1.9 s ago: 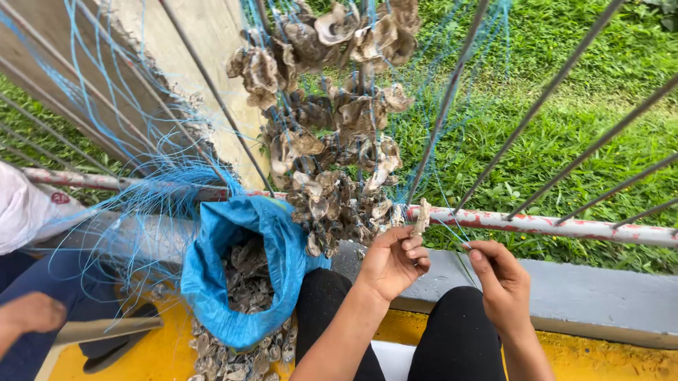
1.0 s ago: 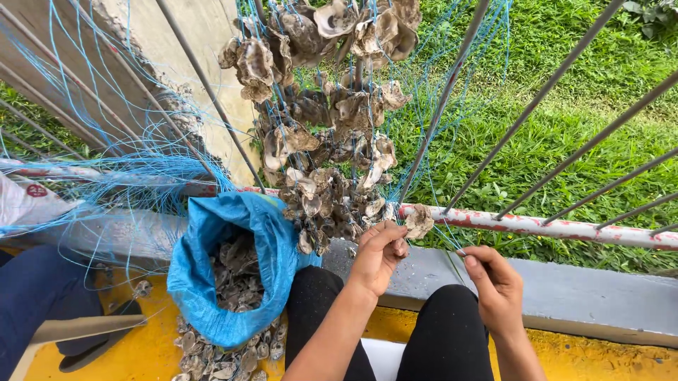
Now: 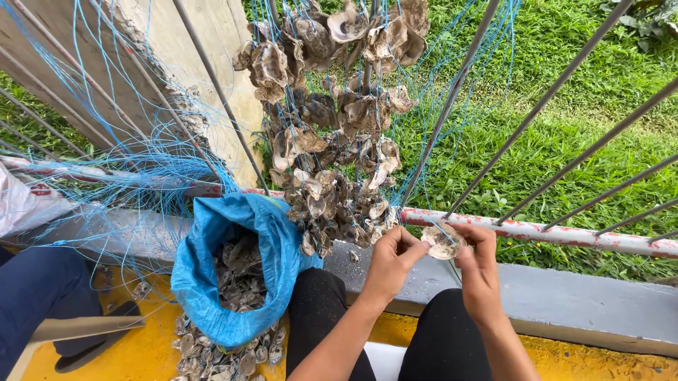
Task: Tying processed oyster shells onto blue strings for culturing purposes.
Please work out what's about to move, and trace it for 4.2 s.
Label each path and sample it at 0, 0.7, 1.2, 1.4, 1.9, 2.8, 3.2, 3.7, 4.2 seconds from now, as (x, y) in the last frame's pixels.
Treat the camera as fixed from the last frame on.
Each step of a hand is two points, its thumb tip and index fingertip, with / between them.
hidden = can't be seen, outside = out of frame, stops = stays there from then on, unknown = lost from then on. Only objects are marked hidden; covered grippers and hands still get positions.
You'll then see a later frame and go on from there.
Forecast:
tan oyster shell: (442, 241) (449, 276) (437, 263) (411, 238) (419, 230) (405, 221) (404, 220) (398, 173) (385, 142)
blue string: (449, 235) (425, 250) (448, 271) (444, 259) (457, 246) (393, 215) (394, 207) (427, 205) (514, 146)
left hand: (426, 244)/(419, 250) (447, 275)/(446, 239) (431, 258)/(428, 248) (410, 232)/(405, 229) (413, 217)/(407, 214) (413, 213)/(402, 207) (410, 210)/(406, 200) (401, 162)/(392, 143) (385, 127)/(380, 121)
right hand: (462, 249)/(461, 229) (437, 260)/(439, 257) (455, 281)/(458, 273) (539, 291)/(527, 288) (501, 265)/(449, 213) (414, 220)/(416, 203) (407, 212)/(407, 203) (499, 232)/(489, 234) (456, 186)/(452, 158)

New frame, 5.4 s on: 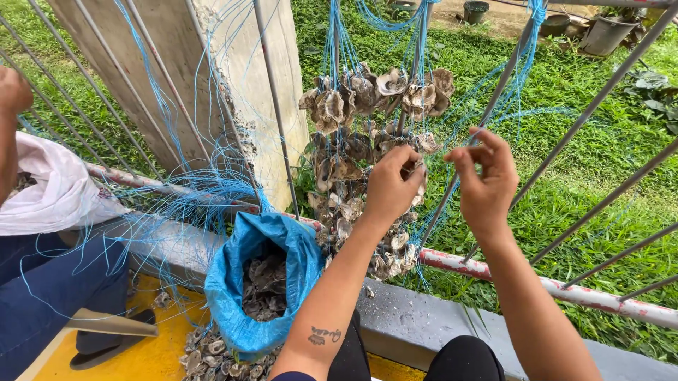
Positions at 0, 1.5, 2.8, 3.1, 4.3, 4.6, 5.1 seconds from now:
tan oyster shell: (417, 182) (416, 174) (418, 167) (418, 166) (423, 167) (422, 169) (420, 172)
blue string: (466, 143) (429, 139) (431, 170) (422, 184) (422, 208) (426, 218) (413, 221)
left hand: (422, 167)/(418, 163) (421, 163)/(421, 152) stops
right hand: (455, 153)/(468, 134) (432, 144)/(427, 137) (439, 187)/(433, 188) (428, 206)/(422, 207) (425, 238)/(422, 228) (435, 250)/(425, 250) (414, 251)/(414, 248)

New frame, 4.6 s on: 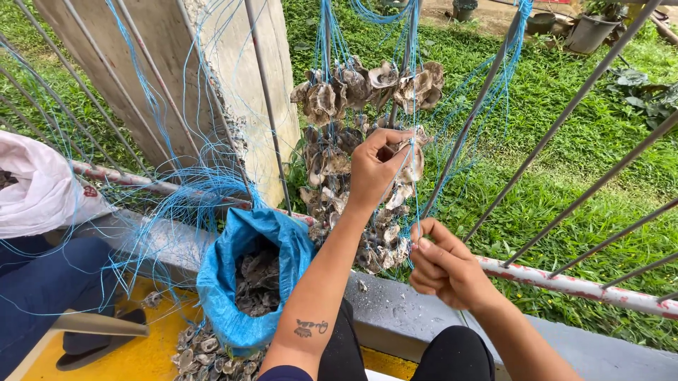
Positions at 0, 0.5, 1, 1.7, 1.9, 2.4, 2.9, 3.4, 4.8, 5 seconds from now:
blue string: (416, 210) (404, 214) (416, 222) (421, 229) (429, 226) (424, 228) (389, 248) (380, 274) (411, 284) (412, 281)
left hand: (408, 147)/(407, 142) (409, 151)/(409, 145) (407, 153)/(409, 147) (407, 158)/(408, 149) (409, 172)/(396, 152) (380, 230)/(386, 235) (371, 253)/(375, 253) (353, 271)/(353, 266) (261, 295)/(258, 291) (257, 271)/(253, 263)
right hand: (426, 241)/(416, 241) (405, 244)/(405, 240) (423, 255)/(414, 260) (429, 266)/(422, 268) (439, 272)/(432, 273) (430, 258)/(423, 261) (409, 257)/(420, 240) (388, 288)/(384, 278) (426, 298)/(423, 295) (427, 297)/(423, 293)

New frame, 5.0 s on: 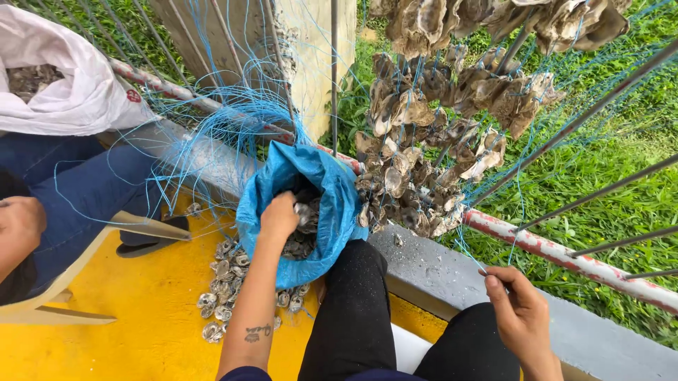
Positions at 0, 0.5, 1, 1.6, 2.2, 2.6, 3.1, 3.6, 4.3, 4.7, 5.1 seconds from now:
mottled white oyster shell: (305, 215) (349, 182) (466, 187) (496, 197) (495, 205) (492, 212) (495, 218) (489, 239) (494, 247) (465, 214) (480, 215)
blue string: (474, 260) (478, 254) (539, 226) (531, 214) (521, 216) (516, 224) (519, 218) (499, 221) (494, 220) (628, 275) (511, 232)
left hand: (293, 210)/(290, 200) (336, 184)/(334, 173) (442, 195)/(446, 180) (476, 209)/(479, 205) (473, 212)/(474, 201) (469, 217)/(470, 204) (472, 222)/(472, 211) (481, 237)/(480, 228) (503, 252)/(497, 234) (480, 214)/(477, 205) (491, 211)/(488, 198)
right hand: (489, 282)/(484, 276) (494, 275)/(491, 268) (532, 246)/(531, 238) (540, 233)/(539, 224) (535, 234)/(533, 226) (527, 235)/(524, 228) (520, 224)/(519, 209) (497, 229)/(496, 220) (512, 242)/(508, 219) outside/(653, 254) (526, 252)/(551, 214)

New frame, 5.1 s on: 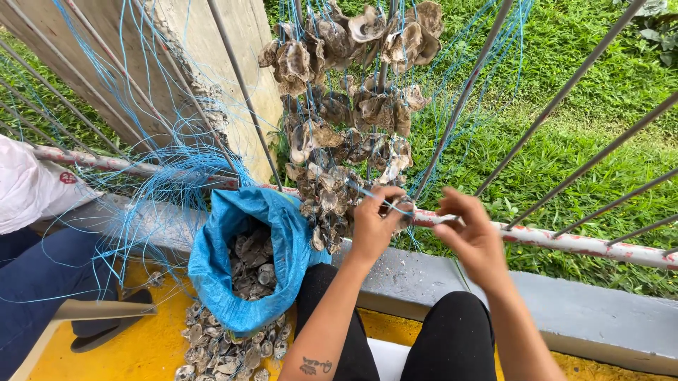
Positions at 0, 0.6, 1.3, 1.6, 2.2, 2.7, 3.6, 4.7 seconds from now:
mottled white oyster shell: (402, 210) (390, 185) (386, 174) (381, 178) (390, 192) (393, 192) (402, 200) (401, 205)
blue string: (424, 217) (421, 230) (396, 215) (408, 214) (406, 171) (396, 172) (410, 179) (409, 235)
left hand: (409, 204)/(404, 194) (400, 190)/(389, 172) (395, 172)/(387, 163) (390, 175)/(379, 173) (401, 197)/(398, 190) (393, 193)/(390, 183) (410, 207)/(404, 196) (407, 197)/(397, 194)
right hand: (440, 231)/(448, 194) (411, 216)/(409, 209) (400, 202)/(400, 196) (398, 203)/(398, 196) (418, 161)/(420, 157) (402, 182)/(402, 166) (415, 186)/(413, 190) (414, 266)/(416, 262)

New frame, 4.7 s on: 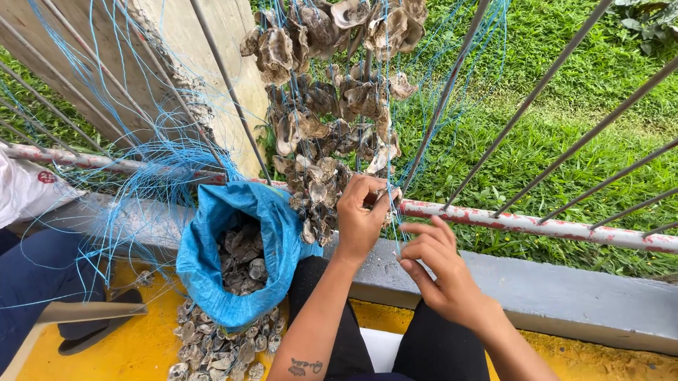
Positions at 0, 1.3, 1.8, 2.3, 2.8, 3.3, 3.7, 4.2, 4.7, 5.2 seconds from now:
mottled white oyster shell: (389, 200) (389, 181) stops
small oyster shell: hidden hidden hidden hidden hidden hidden hidden (251, 254) (286, 223) (360, 211)
blue string: (396, 231) (395, 219) (388, 227) (400, 236) (405, 241) (420, 240) (413, 233) (425, 239) (410, 224) (410, 225)
left hand: (394, 192)/(384, 189) (367, 199)/(346, 166) (376, 213)/(379, 213) (394, 239)/(396, 240) (252, 256)/(251, 251) (244, 279)/(241, 279) (247, 278)/(244, 275) (252, 252)/(244, 250) (280, 226)/(275, 221) (354, 215)/(358, 205)
right hand: (401, 262)/(403, 258) (394, 234)/(393, 231) (390, 252)/(388, 247) (440, 226)/(433, 224) (440, 238)/(437, 232) (449, 240)/(442, 236) (445, 241)/(438, 238) (468, 231)/(466, 223) (427, 239)/(424, 233) (428, 242)/(426, 235)

